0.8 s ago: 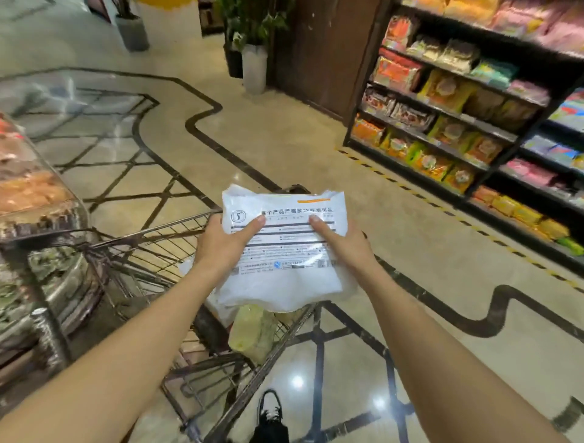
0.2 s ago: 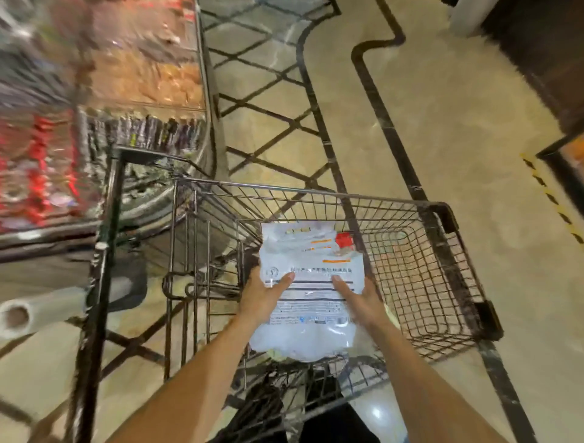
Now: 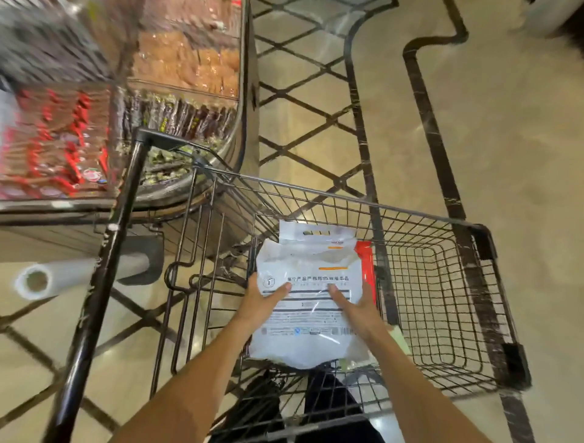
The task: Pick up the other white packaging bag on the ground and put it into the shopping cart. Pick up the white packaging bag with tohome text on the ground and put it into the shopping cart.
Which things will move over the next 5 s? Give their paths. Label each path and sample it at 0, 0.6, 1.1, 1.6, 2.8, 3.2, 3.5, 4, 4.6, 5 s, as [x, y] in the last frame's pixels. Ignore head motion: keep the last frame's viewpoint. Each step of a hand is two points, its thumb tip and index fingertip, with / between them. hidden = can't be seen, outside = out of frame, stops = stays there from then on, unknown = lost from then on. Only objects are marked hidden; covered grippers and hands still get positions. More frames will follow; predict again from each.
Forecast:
left hand: [291, 286]/[271, 276] [294, 273]/[261, 274] [48, 321]/outside unknown
right hand: [327, 283]/[348, 270] [333, 266]/[360, 255] [164, 262]/[195, 178] unknown

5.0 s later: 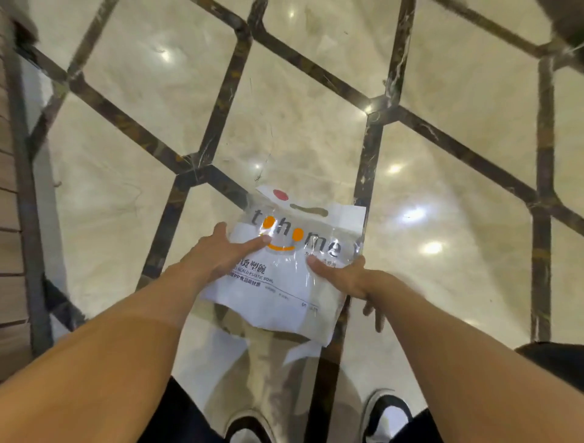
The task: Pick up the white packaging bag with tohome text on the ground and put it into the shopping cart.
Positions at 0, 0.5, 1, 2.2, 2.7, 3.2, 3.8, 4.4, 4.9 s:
white bag with tohome logo: [285, 267] [286, 243] [346, 292] hidden hidden hidden hidden hidden hidden
left hand: [271, 232]/[226, 225] [263, 210]/[222, 223] [278, 257]/[199, 283] unknown
right hand: [306, 255]/[360, 253] [309, 218]/[345, 214] [441, 252]/[470, 226] unknown

